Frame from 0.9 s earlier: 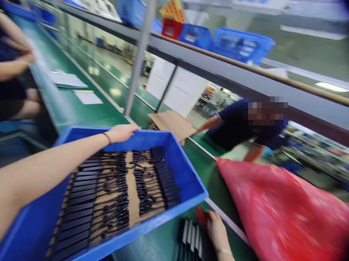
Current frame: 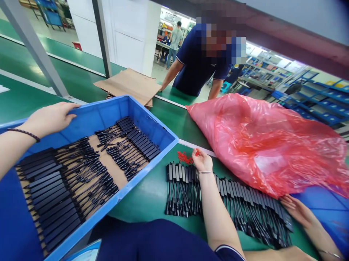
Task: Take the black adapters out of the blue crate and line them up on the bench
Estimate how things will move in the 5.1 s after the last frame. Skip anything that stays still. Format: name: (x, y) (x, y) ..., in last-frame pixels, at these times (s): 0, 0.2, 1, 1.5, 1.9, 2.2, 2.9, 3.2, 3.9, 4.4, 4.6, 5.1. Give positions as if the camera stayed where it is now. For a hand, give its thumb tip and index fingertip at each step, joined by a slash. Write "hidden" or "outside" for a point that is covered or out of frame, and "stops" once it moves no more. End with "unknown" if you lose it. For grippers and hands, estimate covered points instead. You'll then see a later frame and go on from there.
left hand: (73, 112)/(75, 105) (73, 114)/(74, 106) (98, 132)/(99, 128) (134, 140)/(122, 132) (133, 143)/(126, 132) (52, 146)/(59, 146) (81, 140)/(85, 143) (83, 142)/(87, 142) (82, 139)/(88, 140) (85, 139)/(86, 142) (82, 139)/(89, 138) (82, 136)/(90, 137)
right hand: (198, 151)/(199, 149) (198, 151)/(199, 150) (186, 110)/(186, 115) (112, 90)/(112, 96) (114, 99)/(114, 104) (108, 114)/(107, 115) (101, 134)/(97, 134) (100, 137)/(97, 136) (102, 136)/(99, 135) (101, 136)/(98, 135) (101, 135)/(99, 134) (98, 134)/(97, 134)

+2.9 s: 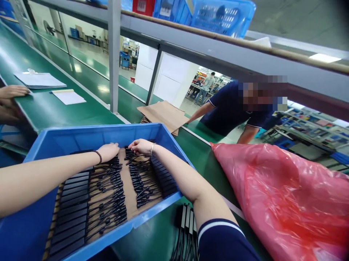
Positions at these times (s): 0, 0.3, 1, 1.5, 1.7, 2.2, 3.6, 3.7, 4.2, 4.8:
left hand: (114, 150)/(115, 152) (115, 151)/(117, 152) (116, 149)/(119, 151) (118, 149)/(117, 152) (116, 149)/(121, 149) (118, 147)/(122, 149) (127, 150)/(125, 150) (126, 151)/(125, 151) (126, 150)/(127, 149) (115, 156)/(119, 152)

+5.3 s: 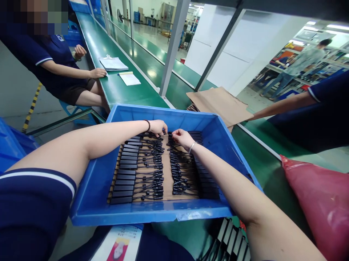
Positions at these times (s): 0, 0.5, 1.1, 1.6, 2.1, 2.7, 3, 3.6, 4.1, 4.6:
black adapter with cable: (169, 134) (169, 135) (167, 135) (169, 137) (172, 135) (168, 135) (168, 134) (162, 131) stops
left hand: (163, 135)/(166, 135) (167, 137)/(168, 135) (170, 137)/(168, 137) (169, 139)/(166, 139) (168, 136)/(166, 136) (159, 137)/(161, 137) (158, 138)/(160, 138) (159, 138)/(161, 135) (157, 139)/(160, 135) (161, 137)/(161, 135)

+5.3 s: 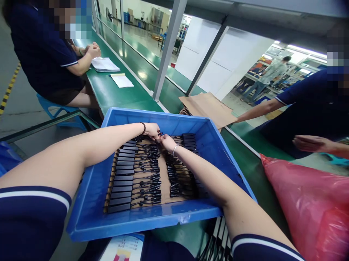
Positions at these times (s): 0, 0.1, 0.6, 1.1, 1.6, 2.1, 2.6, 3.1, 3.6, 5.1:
black adapter with cable: (160, 136) (161, 135) (163, 136) (164, 136) (167, 137) (166, 140) (161, 140) (158, 142) (159, 141) (161, 142)
left hand: (159, 140)/(159, 138) (159, 140)/(160, 138) (158, 141)/(158, 138) (154, 141)/(159, 137) (157, 142)/(161, 140) (153, 150)/(159, 147) (150, 148)/(154, 144) (155, 147)/(158, 143) (158, 145)/(159, 143) (162, 147)/(158, 145)
right hand: (160, 140)/(161, 140) (160, 140)/(161, 141) (168, 141)/(168, 139) (172, 143)/(172, 141) (171, 144)/(172, 143) (170, 146)/(171, 145) (163, 147)/(164, 146) (162, 145)/(162, 145) (161, 144)/(162, 144) (164, 146)/(164, 148)

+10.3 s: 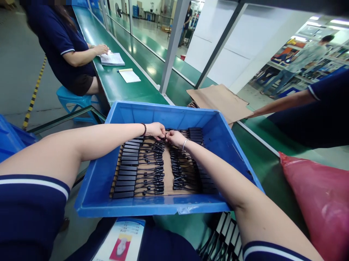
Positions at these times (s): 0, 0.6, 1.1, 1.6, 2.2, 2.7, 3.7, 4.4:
left hand: (166, 139)/(166, 136) (164, 134)/(165, 132) (158, 136)/(166, 133) (154, 149)/(160, 146) (155, 142)/(159, 141) (158, 147)/(157, 145) (158, 157)/(156, 152) (157, 143)/(165, 140)

